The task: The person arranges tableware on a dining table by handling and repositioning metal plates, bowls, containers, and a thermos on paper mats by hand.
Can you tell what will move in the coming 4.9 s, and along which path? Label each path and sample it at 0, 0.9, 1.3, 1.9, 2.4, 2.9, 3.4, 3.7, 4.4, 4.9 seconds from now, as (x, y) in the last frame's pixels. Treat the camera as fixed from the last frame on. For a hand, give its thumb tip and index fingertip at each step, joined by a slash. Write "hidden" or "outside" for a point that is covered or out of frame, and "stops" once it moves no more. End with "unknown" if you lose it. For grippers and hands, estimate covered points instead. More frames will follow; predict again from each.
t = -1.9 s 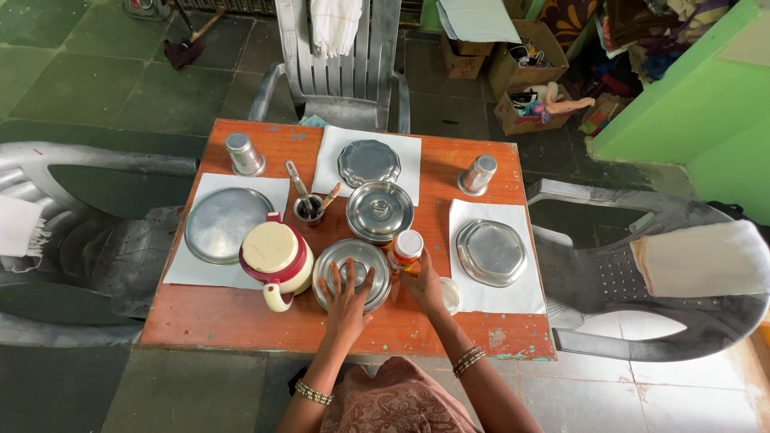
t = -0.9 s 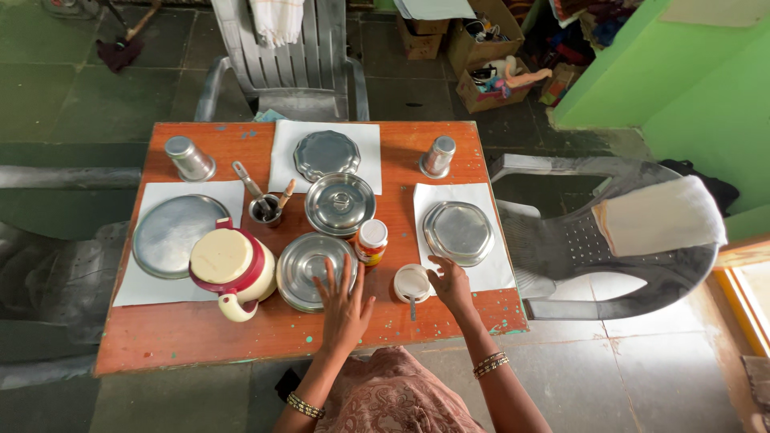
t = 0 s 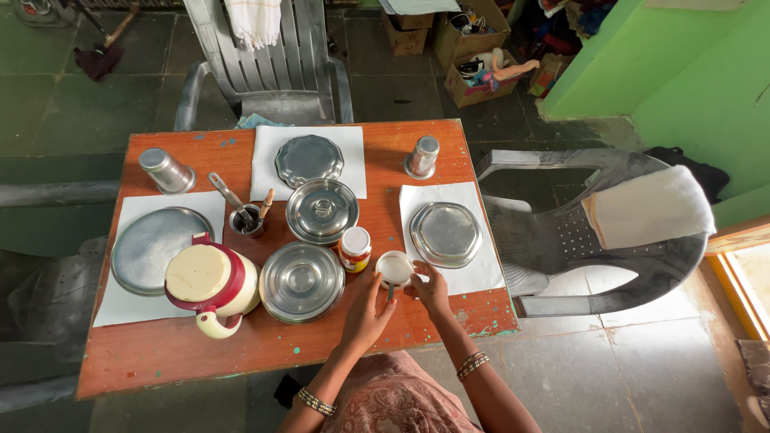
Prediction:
small white bowl with spoon: (395, 269) (395, 249) stops
cream and maroon thermos: (213, 283) (213, 283) (213, 283) (213, 270) (204, 274) (200, 272) (202, 275) (201, 277) (205, 274) (214, 269)
left hand: (395, 301)/(377, 272) (364, 294)/(365, 275) (304, 272)/(300, 252) (242, 271)/(211, 241) (226, 292)/(195, 252) (212, 309)/(187, 264) (190, 310)/(173, 267) (190, 306)/(172, 277) (194, 313)/(179, 292) (204, 284)/(203, 261)
right hand: (414, 275)/(415, 265) (410, 268)/(415, 252) (378, 243)/(385, 217) (316, 241)/(309, 217) (225, 280)/(212, 260) (204, 289)/(199, 263) (212, 285)/(206, 265) (213, 280)/(208, 270) stops

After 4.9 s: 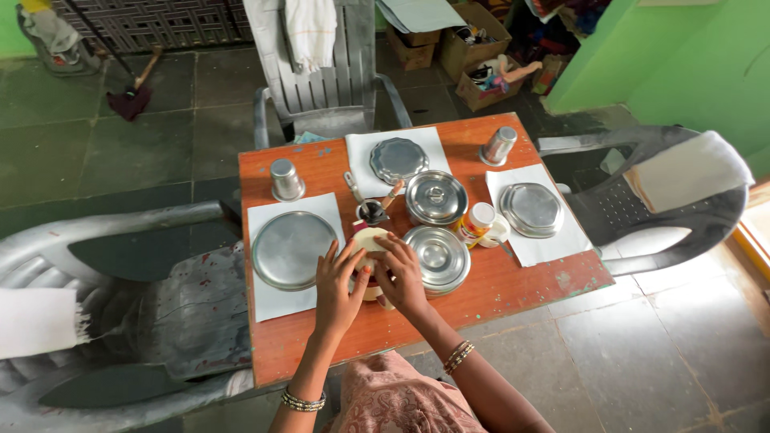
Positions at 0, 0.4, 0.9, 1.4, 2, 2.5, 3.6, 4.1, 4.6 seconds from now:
cream and maroon thermos: (372, 255) (374, 260) (385, 264) (385, 257) stops
octagonal steel plate: (531, 209) (531, 209) (531, 209) (531, 209) (531, 209) (527, 215) (525, 218) (538, 206) (560, 179)
left hand: (367, 268)/(360, 249) (363, 263)/(363, 253) (373, 258)/(370, 250) (422, 236)/(400, 216) (552, 255)/(550, 226) (526, 263)/(530, 233) (529, 234)/(513, 222) (527, 225)/(499, 217) (525, 222)/(498, 217)
right hand: (378, 263)/(372, 254) (393, 268)/(386, 261) (526, 245)/(521, 239) (576, 251)/(568, 247) (561, 246)/(558, 239) (543, 247)/(556, 229) (539, 214)/(536, 209) (548, 201)/(545, 202) (557, 206)/(562, 200)

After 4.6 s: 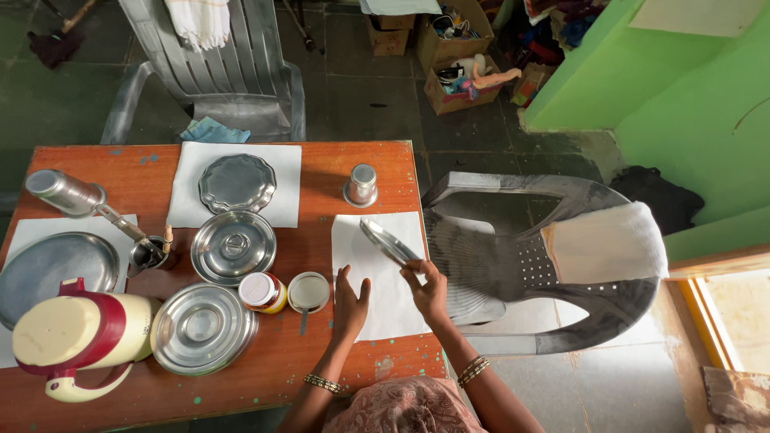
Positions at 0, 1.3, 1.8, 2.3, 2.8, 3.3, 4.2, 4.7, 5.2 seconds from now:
octagonal steel plate: (391, 245) (380, 273) (378, 270) stops
scalloped steel plate: (237, 184) (237, 184) (237, 184) (237, 184) (237, 184) (237, 184) (237, 184) (237, 184) (255, 180)
left hand: (368, 280)/(347, 266) (373, 299)/(355, 270) (368, 308)/(356, 278) (366, 304)/(356, 277) (368, 299)/(350, 270) (356, 260)/(347, 241) (251, 159)/(224, 133) (232, 157)/(219, 133) (240, 176)/(227, 156)
right hand: (402, 270)/(408, 264) (389, 305)/(385, 295) (389, 295)/(388, 284) (395, 291)/(391, 274) (395, 291)/(402, 261) (362, 279)/(356, 248) (246, 182)/(269, 147) (242, 160)/(261, 138) (280, 177)/(296, 165)

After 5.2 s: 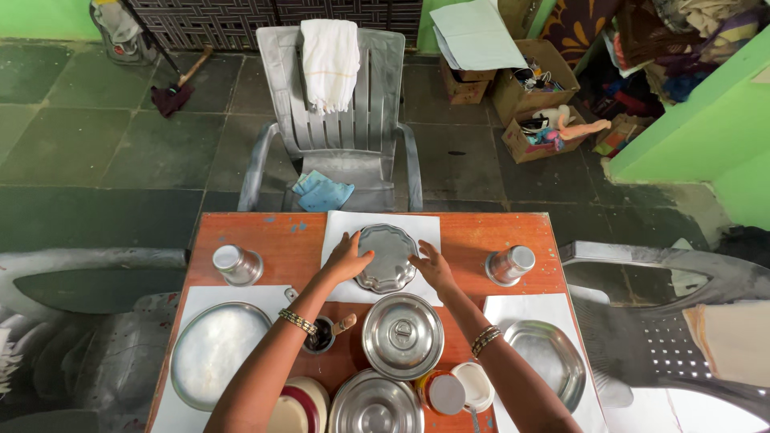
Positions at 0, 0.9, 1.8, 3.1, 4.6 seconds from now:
left hand: (372, 254)/(356, 231) (358, 256)/(355, 263) (361, 262)/(363, 260) (366, 284)/(365, 271) (382, 352)/(367, 300)
right hand: (410, 257)/(420, 241) (414, 255)/(417, 247) (428, 252)/(421, 251) (422, 259)/(420, 253) (414, 331)/(423, 292)

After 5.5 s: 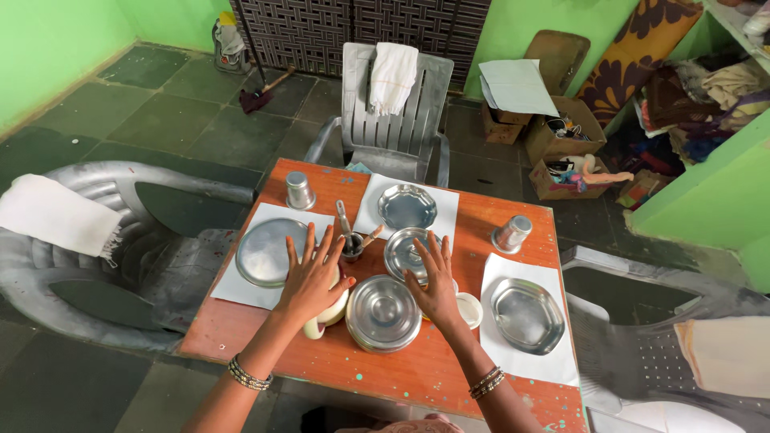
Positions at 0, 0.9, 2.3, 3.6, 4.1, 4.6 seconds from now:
cream and maroon thermos: (327, 303) (327, 303) (327, 303) (327, 303) (341, 308) (344, 311)
left hand: (354, 280)/(341, 237) (266, 273)/(253, 242) (266, 263)/(252, 235) (291, 285)/(303, 249) (320, 309)/(334, 267) (326, 309)/(335, 274)
right hand: (405, 273)/(415, 242) (294, 276)/(302, 242) (286, 257)/(294, 226) (299, 291)/(325, 266) (314, 331)/(364, 315) (331, 342)/(376, 322)

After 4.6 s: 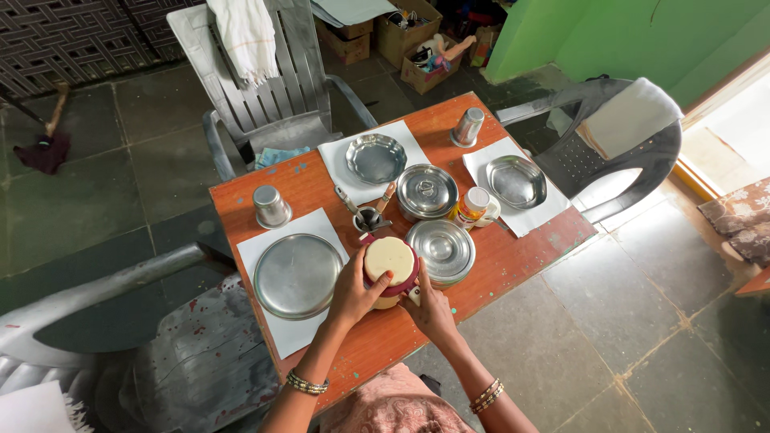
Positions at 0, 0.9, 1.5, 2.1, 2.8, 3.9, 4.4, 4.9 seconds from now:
cream and maroon thermos: (389, 269) (473, 303) (515, 259) (506, 243) (514, 250) stops
left hand: (393, 273)/(370, 243) (480, 313)/(446, 274) (527, 269)/(502, 231) (515, 250)/(487, 216) (438, 261)/(417, 229) (307, 297)/(283, 267) (303, 281)/(281, 254) (297, 265)/(276, 246)
right hand: (399, 299)/(424, 257) (484, 328)/(500, 286) (520, 284)/(540, 253) (510, 268)/(533, 236) (455, 263)/(459, 218) (319, 301)/(322, 262) (309, 308)/(320, 267) (313, 323)/(319, 273)

